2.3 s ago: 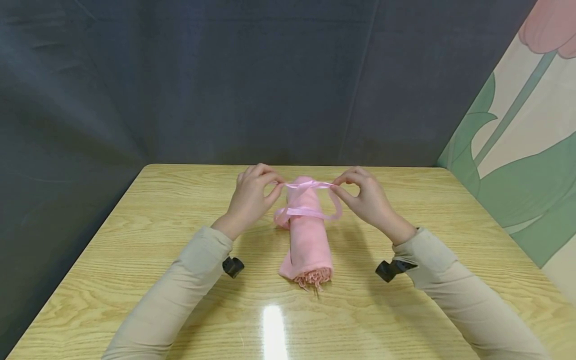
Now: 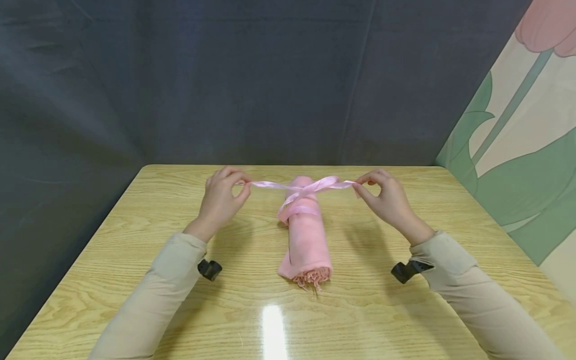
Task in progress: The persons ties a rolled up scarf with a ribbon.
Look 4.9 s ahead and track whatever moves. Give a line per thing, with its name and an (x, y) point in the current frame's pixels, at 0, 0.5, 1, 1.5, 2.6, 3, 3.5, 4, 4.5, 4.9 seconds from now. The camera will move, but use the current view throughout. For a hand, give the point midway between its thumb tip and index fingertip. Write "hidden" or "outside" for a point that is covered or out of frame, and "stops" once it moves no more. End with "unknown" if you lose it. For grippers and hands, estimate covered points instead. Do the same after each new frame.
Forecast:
left hand: (257, 184) (249, 186) (240, 187) (236, 188) (223, 190) (219, 191) (215, 193) (209, 194) (203, 196) (200, 196)
right hand: (362, 186) (366, 187) (372, 188) (377, 189) (391, 189) (398, 189) (406, 189) (411, 190) (416, 191) (421, 192)

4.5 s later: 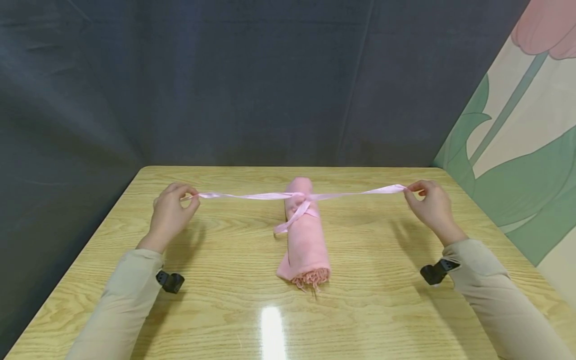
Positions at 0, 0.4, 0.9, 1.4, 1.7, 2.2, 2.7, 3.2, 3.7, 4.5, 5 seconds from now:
pink satin ribbon: (303, 198) (303, 199) (302, 202) (302, 203) (303, 204) (304, 206) (304, 207) (302, 209) stops
left hand: (203, 197) (199, 197) (193, 199) (189, 200) (184, 203) (176, 206) (171, 213) (164, 217) (162, 221) stops
right hand: (415, 191) (419, 193) (424, 195) (428, 198) (430, 200) (433, 201) (436, 201) (439, 205) (440, 207) (446, 212) (446, 213)

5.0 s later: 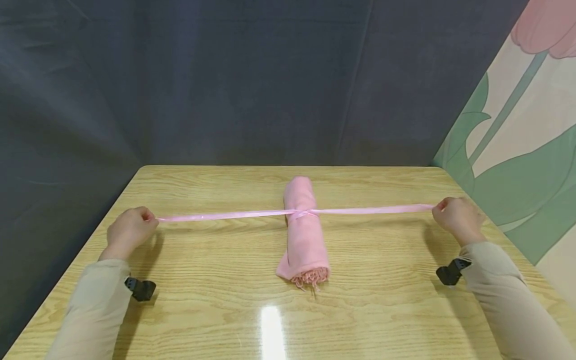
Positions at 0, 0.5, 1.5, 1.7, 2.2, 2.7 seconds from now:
left hand: (159, 222) (170, 221) (227, 203) (246, 210) (268, 221) unknown
right hand: (445, 212) (433, 219) (370, 208) (357, 213) (343, 221) unknown

